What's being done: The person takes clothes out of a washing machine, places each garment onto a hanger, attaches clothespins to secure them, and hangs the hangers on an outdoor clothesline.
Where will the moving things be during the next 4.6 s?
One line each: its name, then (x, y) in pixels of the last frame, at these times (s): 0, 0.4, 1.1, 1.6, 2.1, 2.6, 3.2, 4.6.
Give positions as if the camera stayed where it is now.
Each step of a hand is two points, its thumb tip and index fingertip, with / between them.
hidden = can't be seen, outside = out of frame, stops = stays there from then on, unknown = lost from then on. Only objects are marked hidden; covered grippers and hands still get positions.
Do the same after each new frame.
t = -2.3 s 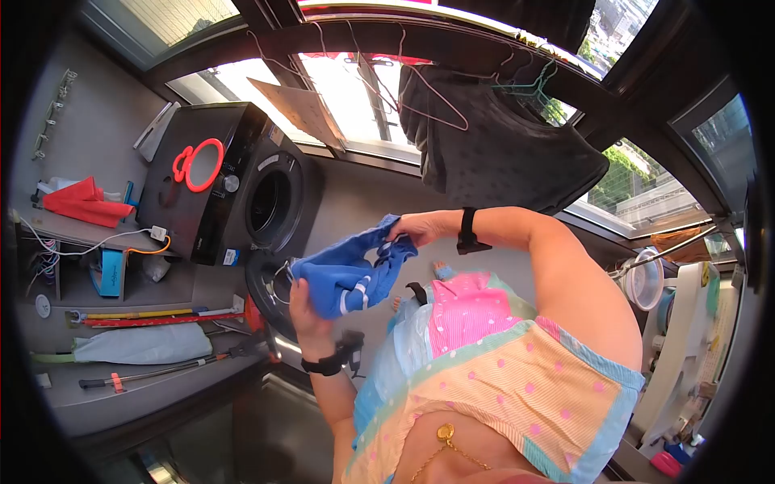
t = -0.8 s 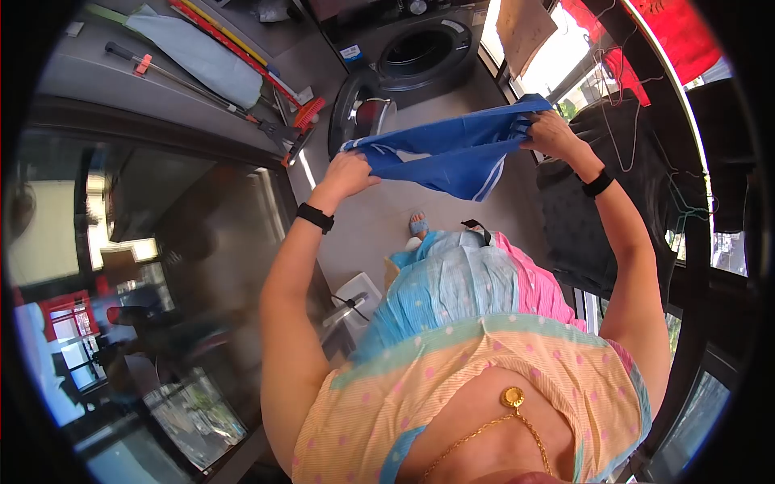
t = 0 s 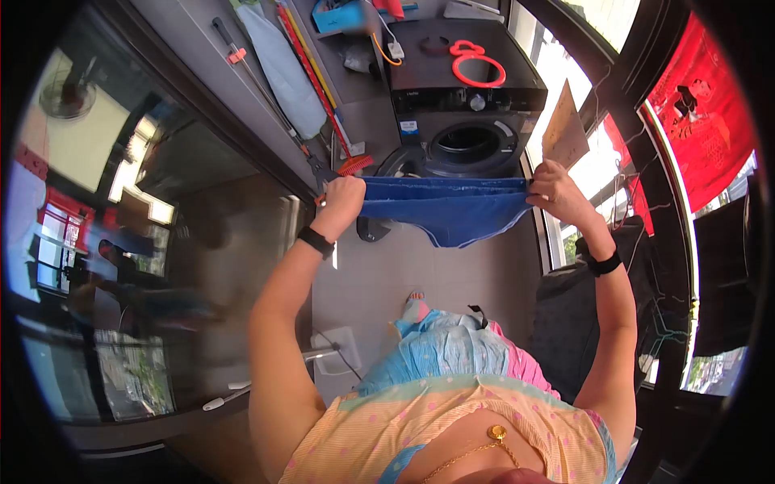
blue underwear with white trim: (446, 208) (395, 157) (250, 165) (262, 160) (279, 138) (268, 148) (276, 140) (254, 155)
pink wire hanger: hidden hidden hidden hidden hidden hidden outside (328, 96)
left hand: (359, 189)/(352, 194) (297, 172)/(307, 165) (232, 173)/(242, 155) (246, 168)/(251, 151) (257, 156)/(262, 140) (256, 156)/(261, 141) (259, 156)/(264, 140) (238, 152)/(252, 133)
right hand: (531, 202)/(534, 193) (481, 129)/(483, 122) (313, 37)/(317, 36) outside outside outside outside (345, 93)/(343, 91)

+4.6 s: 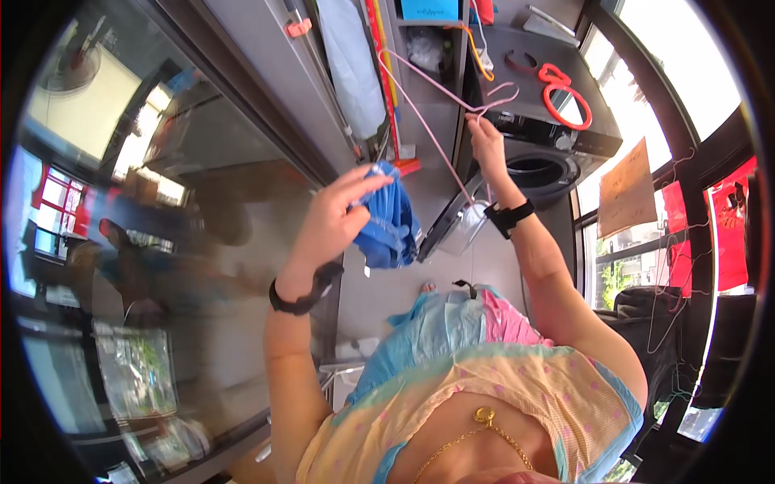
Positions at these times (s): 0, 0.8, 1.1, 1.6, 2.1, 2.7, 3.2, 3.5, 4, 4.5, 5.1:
blue underwear with white trim: (387, 220) (595, 324) (585, 326) (580, 346) (577, 347) (579, 335) (577, 341) (595, 340) (597, 315) (589, 335) (560, 324)
pink wire hanger: (446, 119) (649, 289) (663, 282) (620, 325) (606, 314) (607, 304) (603, 308) (615, 297) (605, 274) (616, 284) (608, 277)
left hand: (358, 208)/(384, 182) (595, 300)/(625, 264) (553, 301)/(587, 247) (476, 290)/(486, 259) (545, 303)/(532, 279) (525, 316)/(523, 307) (545, 326)/(546, 303) (541, 316)/(531, 305) (533, 304)/(513, 294) (524, 304)/(512, 296) (477, 309)/(474, 292)
right hand: (472, 123)/(465, 117) (693, 293)/(696, 278) (670, 308)/(672, 295) (641, 336)/(638, 325) (619, 313)/(613, 306) (625, 291)/(619, 284) (620, 298)/(612, 290) (656, 296)/(644, 262) (662, 275)/(654, 275) (678, 283)/(677, 264) (628, 267)/(621, 258)

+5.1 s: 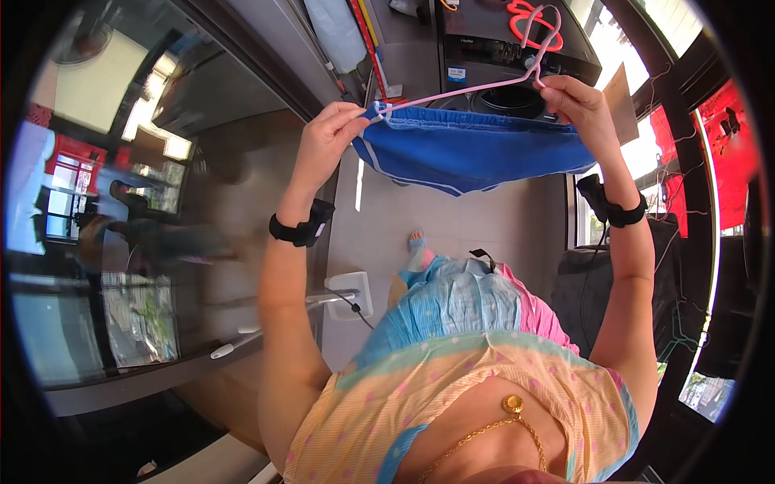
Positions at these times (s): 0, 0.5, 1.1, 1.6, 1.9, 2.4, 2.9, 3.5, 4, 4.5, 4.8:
blue underwear with white trim: (472, 150) (406, 107) (306, 52) (312, 30) (325, 24) (323, 26) (320, 31) (316, 36) (312, 38) (308, 40) (298, 29)
pink wire hanger: (515, 94) (421, 53) (303, 29) (304, 30) (313, 29) (310, 29) (305, 35) (300, 42) (296, 43) (292, 44) (282, 32)
left hand: (368, 122)/(369, 113) (296, 150)/(300, 141) (244, 103)/(240, 98) (305, 39)/(295, 29) (310, 32)/(307, 30) (307, 30)/(306, 30) (302, 35)/(302, 37) (293, 42)/(294, 45) unknown
right hand: (545, 90)/(536, 86) (447, 35)/(442, 34) (316, 20)/(317, 22) (312, 24)/(311, 26) outside outside outside outside outside outside outside

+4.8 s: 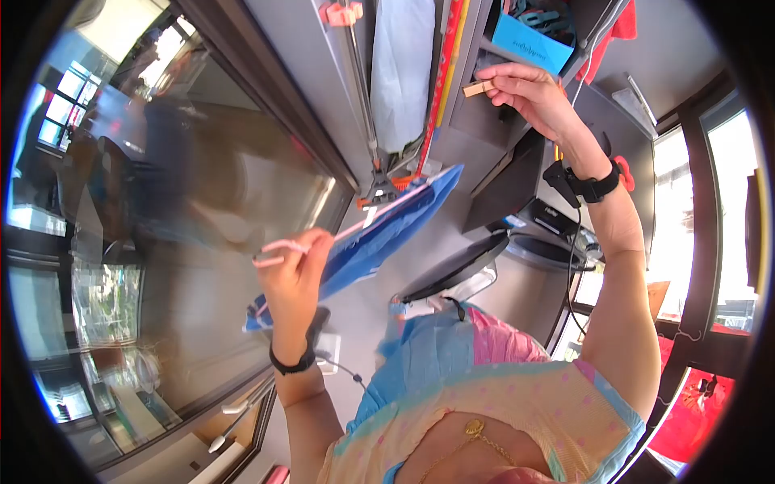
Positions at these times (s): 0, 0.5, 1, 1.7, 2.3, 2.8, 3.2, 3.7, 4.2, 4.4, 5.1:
blue underwear with white trim: (361, 248) (342, 316) (378, 403) outside outside outside outside outside hidden hidden hidden
pink wire hanger: (329, 240) (305, 288) (358, 378) outside outside outside outside outside hidden hidden hidden
wooden clothespin: (478, 88) (488, 226) (505, 371) outside outside outside outside outside hidden hidden hidden
left hand: (324, 241)/(322, 237) (294, 287)/(294, 276) (353, 379)/(350, 363) outside outside outside outside outside outside unknown
right hand: (498, 80)/(484, 74) (517, 217)/(518, 193) (525, 369)/(536, 379) outside outside outside outside outside unknown

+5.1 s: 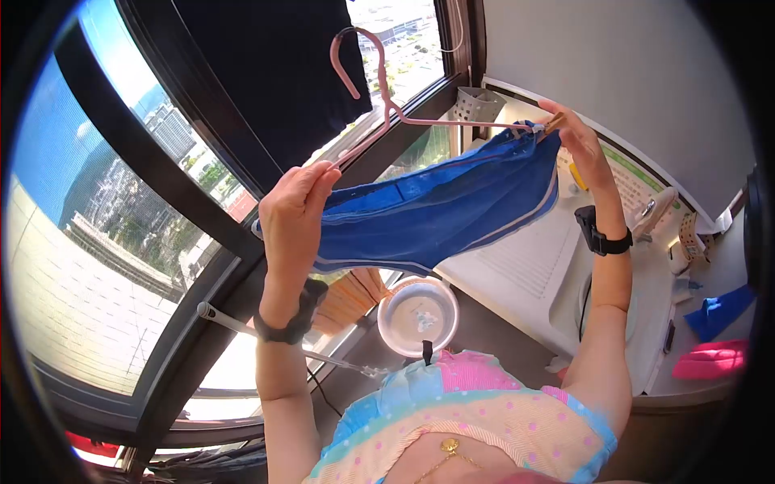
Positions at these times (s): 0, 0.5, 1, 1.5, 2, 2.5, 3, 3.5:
blue underwear with white trim: (430, 215) (422, 156) (332, 23) (208, 34) (88, 115) (71, 115) (71, 120) (60, 130)
pink wire hanger: (397, 131) (384, 64) outside outside hidden hidden hidden hidden
wooden clothespin: (551, 123) (521, 55) outside outside outside outside hidden hidden
left hand: (335, 173)/(329, 164) (314, 126)/(294, 104) (317, 219)/(314, 204) (317, 220)/(309, 201) (310, 225)/(308, 201) (314, 226)/(310, 199) (314, 226)/(310, 199) (297, 227)/(303, 205)
right hand: (566, 129)/(541, 106) (537, 59)/(522, 60) outside outside outside outside outside/(125, 0) (112, 5)/(107, 11)

